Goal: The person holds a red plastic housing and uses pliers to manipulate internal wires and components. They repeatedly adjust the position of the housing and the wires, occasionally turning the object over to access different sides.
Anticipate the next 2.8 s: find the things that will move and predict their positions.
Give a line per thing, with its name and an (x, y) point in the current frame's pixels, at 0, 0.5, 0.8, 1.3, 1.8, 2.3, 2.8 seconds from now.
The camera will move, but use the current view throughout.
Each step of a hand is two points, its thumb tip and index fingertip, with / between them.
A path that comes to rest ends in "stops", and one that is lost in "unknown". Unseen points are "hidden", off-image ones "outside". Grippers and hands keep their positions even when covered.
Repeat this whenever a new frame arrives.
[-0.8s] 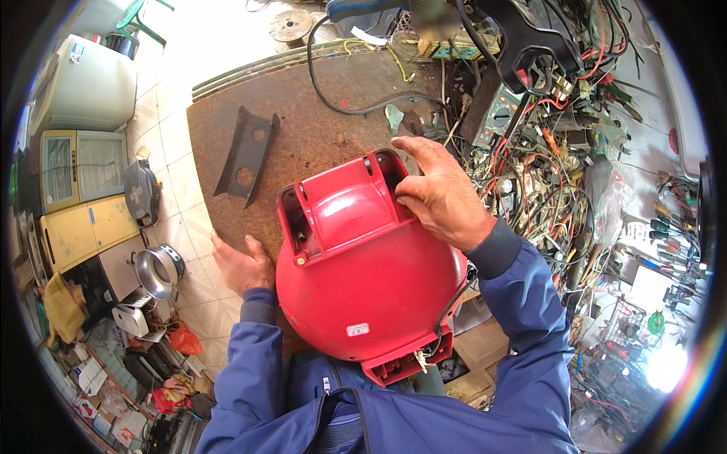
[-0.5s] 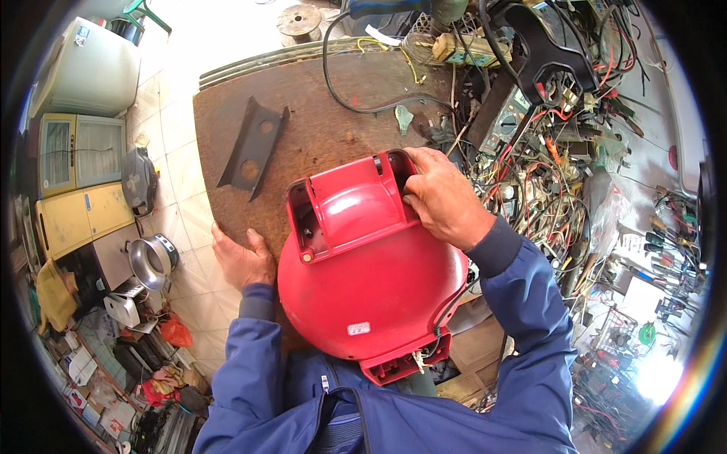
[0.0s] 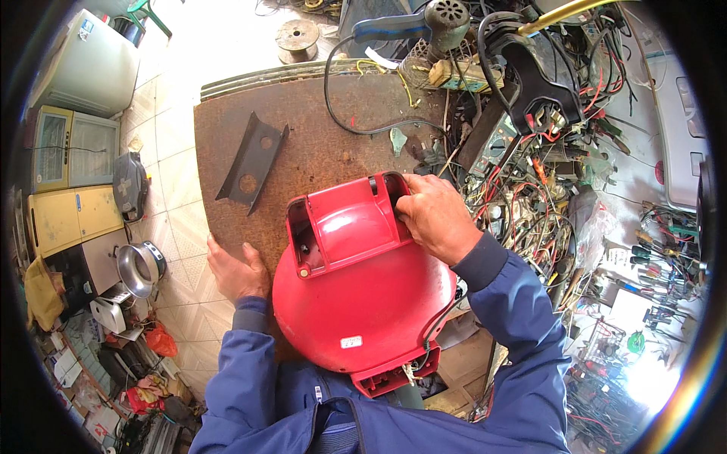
small screw: hidden hidden hidden (422, 127) (425, 131) (421, 346) (345, 371)
left hand: (244, 246)/(207, 234) (244, 246)/(207, 235) (246, 245)/(208, 236) (245, 246)/(207, 234) (246, 245)/(207, 235) (245, 232)/(206, 224) (241, 268)/(214, 245)
right hand: (407, 214)/(407, 213) (408, 215)/(410, 214) (406, 214)/(408, 212) (424, 132)/(425, 128) (424, 133)/(430, 132) (423, 351)/(425, 343) (351, 379)/(351, 373)

